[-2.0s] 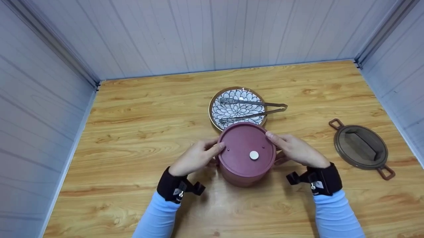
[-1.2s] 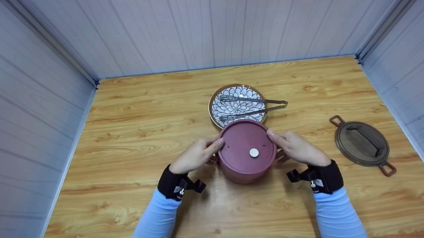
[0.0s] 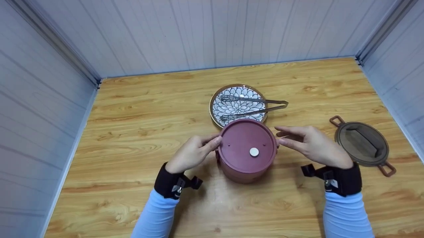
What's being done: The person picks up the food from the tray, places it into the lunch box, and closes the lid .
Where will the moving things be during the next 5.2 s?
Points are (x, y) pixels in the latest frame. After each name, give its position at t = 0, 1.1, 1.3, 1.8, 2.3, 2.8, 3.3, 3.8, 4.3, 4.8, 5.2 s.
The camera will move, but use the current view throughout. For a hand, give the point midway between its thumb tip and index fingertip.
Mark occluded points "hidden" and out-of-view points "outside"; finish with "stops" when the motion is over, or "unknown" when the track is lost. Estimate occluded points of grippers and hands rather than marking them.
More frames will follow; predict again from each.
left hand: (221, 136) (217, 151) (213, 152) (211, 157) (214, 162) (216, 157) (216, 135) (221, 138) (224, 140) (224, 135) (224, 136)
right hand: (274, 133) (260, 141) unknown

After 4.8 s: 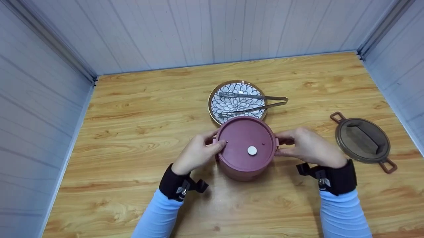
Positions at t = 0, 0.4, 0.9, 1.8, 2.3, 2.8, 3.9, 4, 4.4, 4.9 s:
left hand: (223, 133) (223, 134) (225, 134) (225, 135) (226, 135) (221, 136) (221, 130) (221, 130) (222, 131) (226, 142)
right hand: (270, 144) (277, 148) (271, 153) (265, 144) (267, 146) (261, 144) (261, 137) (261, 136) (261, 136) (341, 117)

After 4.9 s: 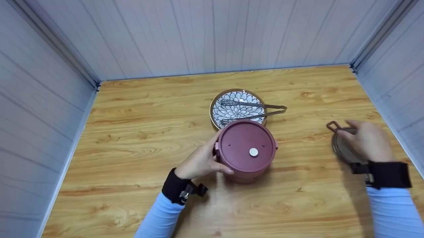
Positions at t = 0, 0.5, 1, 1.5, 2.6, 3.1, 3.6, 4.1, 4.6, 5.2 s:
smoky transparent lid with handle and clasps: (356, 148) (356, 147) (334, 110) (256, 131) (244, 144) (244, 142) (245, 142) (245, 142) (246, 143) (249, 143)
left hand: (228, 147) (229, 147) (229, 146) (230, 148) (230, 153) (229, 150) (228, 148) (229, 149) (228, 148) (214, 128)
right hand: (337, 125) (358, 136) (339, 96) (254, 119) (236, 134) (237, 134) (237, 135) (237, 135) (237, 134) (271, 122)

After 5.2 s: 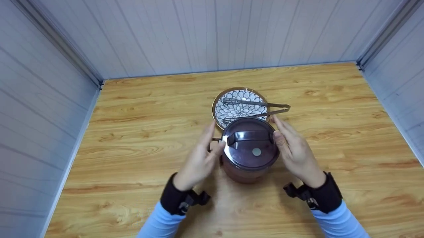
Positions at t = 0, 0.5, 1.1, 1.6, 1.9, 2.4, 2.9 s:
left hand: (216, 128) (226, 132) (225, 137) stops
right hand: (273, 122) (277, 124) (277, 139) (276, 141) (276, 141) (275, 141) (271, 138)

